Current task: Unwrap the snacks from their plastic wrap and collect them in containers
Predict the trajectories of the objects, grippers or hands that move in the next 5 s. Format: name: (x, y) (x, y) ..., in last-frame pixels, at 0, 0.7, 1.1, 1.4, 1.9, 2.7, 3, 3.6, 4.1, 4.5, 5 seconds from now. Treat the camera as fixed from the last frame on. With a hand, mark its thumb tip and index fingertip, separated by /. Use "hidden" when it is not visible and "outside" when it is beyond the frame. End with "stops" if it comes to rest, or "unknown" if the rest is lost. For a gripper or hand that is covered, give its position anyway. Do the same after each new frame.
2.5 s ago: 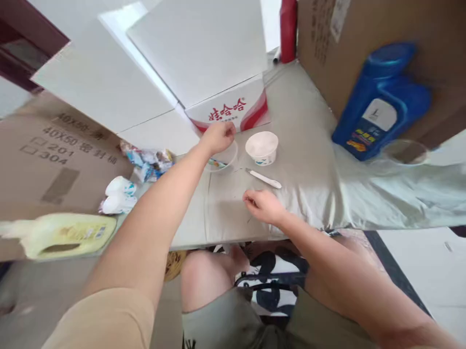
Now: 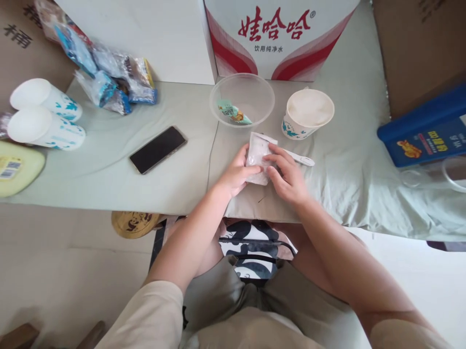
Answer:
white snack packet: (259, 158) (259, 155) (260, 152) (257, 152) (269, 161) (255, 152) (251, 153) (252, 152) (261, 155) (256, 155) (251, 154)
clear plastic wrap: (260, 158) (262, 156) (263, 153) (261, 153) (285, 159) (257, 155) (253, 155) (255, 155) (266, 156) (258, 158) (253, 157)
white utility knife: (297, 157) (283, 152) (292, 151) (308, 137) (345, 126) (281, 143) (273, 151) (276, 147) (305, 153) (277, 149) (264, 160)
left hand: (264, 168)/(260, 144) (261, 170)/(255, 141) (262, 168)/(254, 139) (259, 169)/(249, 141) (268, 180)/(263, 150) (260, 159)/(247, 142) (256, 153)/(244, 144) (261, 159)/(241, 143) (268, 167)/(250, 147) (265, 164)/(246, 144) (256, 155)/(241, 142)
right hand: (267, 167)/(261, 162) (289, 149)/(288, 140) (293, 155)/(291, 153) (309, 145)/(301, 156) (308, 142)/(306, 152) (264, 163)/(272, 164) (260, 168)/(259, 163) (277, 159)/(278, 157) (298, 168)/(283, 164) (279, 160)/(266, 164) (267, 168)/(259, 173)

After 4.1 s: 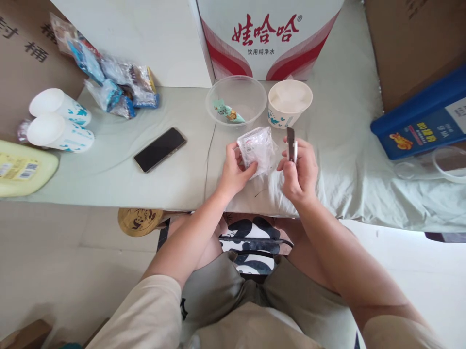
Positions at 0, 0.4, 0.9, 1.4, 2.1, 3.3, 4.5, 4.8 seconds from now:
white snack packet: (256, 151) (251, 152) (246, 151) (245, 146) (219, 134) (242, 163) (259, 171) (261, 174)
clear plastic wrap: (258, 152) (252, 154) (247, 153) (247, 147) (221, 135) (240, 161) (254, 173) (257, 186)
white utility knife: (292, 146) (268, 145) (257, 155) (278, 139) (253, 160) (302, 150) stops
left hand: (260, 162)/(244, 144) (258, 159)/(240, 142) (249, 151)/(237, 140) (250, 154)/(230, 138) (227, 146)/(205, 132) (231, 157)/(217, 142) (240, 180)/(239, 182) (246, 188)/(241, 203)
right hand: (285, 160)/(274, 158) (269, 154)/(259, 159) (259, 162)/(253, 168) (275, 153)/(266, 154) (260, 169)/(252, 156) (256, 176)/(251, 157) (282, 185)/(276, 187) (275, 192)/(271, 194)

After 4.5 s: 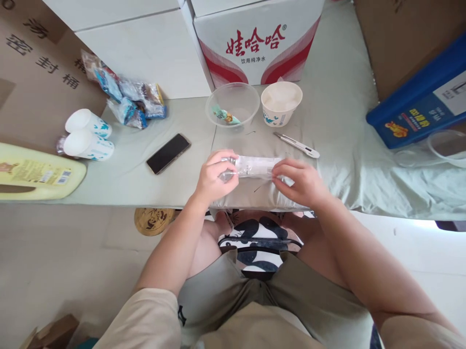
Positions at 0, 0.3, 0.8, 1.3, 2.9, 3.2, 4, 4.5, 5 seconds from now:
white snack packet: (255, 167) (257, 170) (249, 171) (254, 165) hidden (239, 90) (244, 106) stops
clear plastic wrap: (249, 168) (253, 180) (236, 180) (243, 186) (247, 187) (253, 189) (242, 177) (250, 172) (251, 178)
left hand: (236, 175)/(236, 177) (241, 182)/(239, 197) (207, 155)/(208, 155) (244, 173)/(241, 158) (235, 161)/(236, 162) (241, 164)/(246, 163) (235, 157)/(236, 154) (241, 210)/(245, 195) (231, 188)/(241, 188)
right hand: (274, 178)/(271, 180) (271, 186)/(269, 189) (261, 176)/(251, 170) (254, 171)/(250, 171) unknown

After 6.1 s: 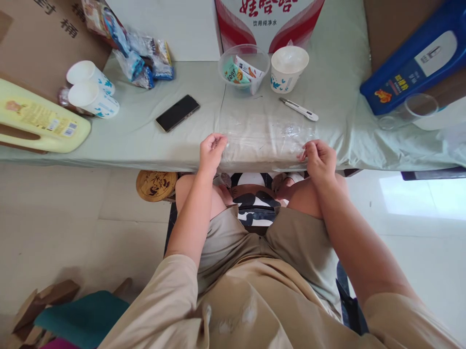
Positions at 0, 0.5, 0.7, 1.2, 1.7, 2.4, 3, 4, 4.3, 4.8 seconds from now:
clear plastic wrap: (264, 139) (263, 142) (263, 145) (264, 141) (265, 140) (265, 147) (266, 144) (264, 153) (265, 155) (263, 168)
left hand: (227, 137)/(225, 141) (229, 135)/(226, 142) (229, 133)/(226, 142) (230, 139)/(225, 136) (230, 140)/(224, 130) (229, 145)/(224, 131) (227, 145)/(227, 144) (226, 152)/(230, 147) (225, 154)/(231, 145) (228, 152)/(238, 146)
right hand: (309, 141)/(301, 151) (301, 142)/(299, 150) (309, 139)/(303, 145) (303, 143)/(305, 147) (301, 147)/(308, 136) (305, 146)/(305, 141) (309, 146)/(309, 142) (303, 156)/(304, 148) (303, 156)/(308, 144) (295, 154)/(296, 147)

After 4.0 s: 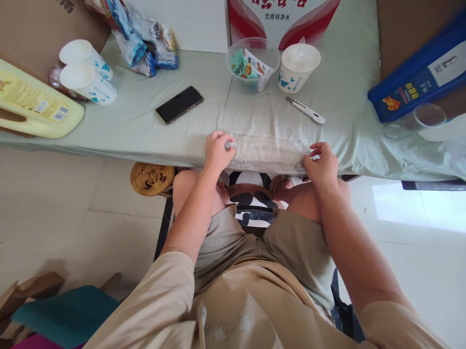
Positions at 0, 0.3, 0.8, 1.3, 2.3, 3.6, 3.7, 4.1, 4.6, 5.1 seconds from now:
clear plastic wrap: (268, 153) (268, 155) (266, 168) (245, 154) (262, 107) (261, 117) (261, 121) (255, 121) (262, 115) (262, 107)
left hand: (228, 149)/(233, 145) (227, 151)/(234, 142) (231, 150)/(242, 144) (233, 144)/(241, 139) (251, 112)/(249, 113) (248, 104)/(243, 108) (250, 109)/(244, 104) (239, 108)/(238, 99) (253, 114)/(250, 110) (246, 108)/(241, 105)
right hand: (307, 159)/(309, 150) (308, 159)/(313, 147) (301, 156)/(301, 149) (250, 152)/(251, 148) (271, 102)/(274, 100) (285, 96)/(280, 98) (277, 100)/(278, 98) (270, 102)/(274, 95) (274, 96)/(276, 102) (274, 95)/(276, 107)

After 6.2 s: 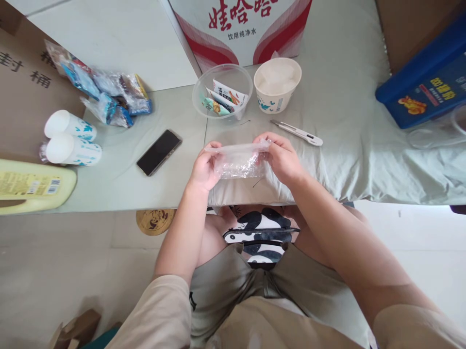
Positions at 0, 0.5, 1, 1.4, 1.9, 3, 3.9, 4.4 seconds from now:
left hand: (219, 146)/(216, 151) (215, 146)/(215, 151) (219, 153)/(209, 142) (208, 140)/(212, 141) (219, 154)/(221, 141) (233, 166)/(228, 141) (225, 152)/(222, 153) (218, 143)/(221, 155)
right hand: (256, 142)/(255, 149) (263, 134)/(256, 157) (251, 157)/(252, 141) (253, 148)/(254, 143) (255, 141)/(257, 140) (259, 139)/(260, 140) (255, 139)/(260, 141) (257, 142)/(259, 142)

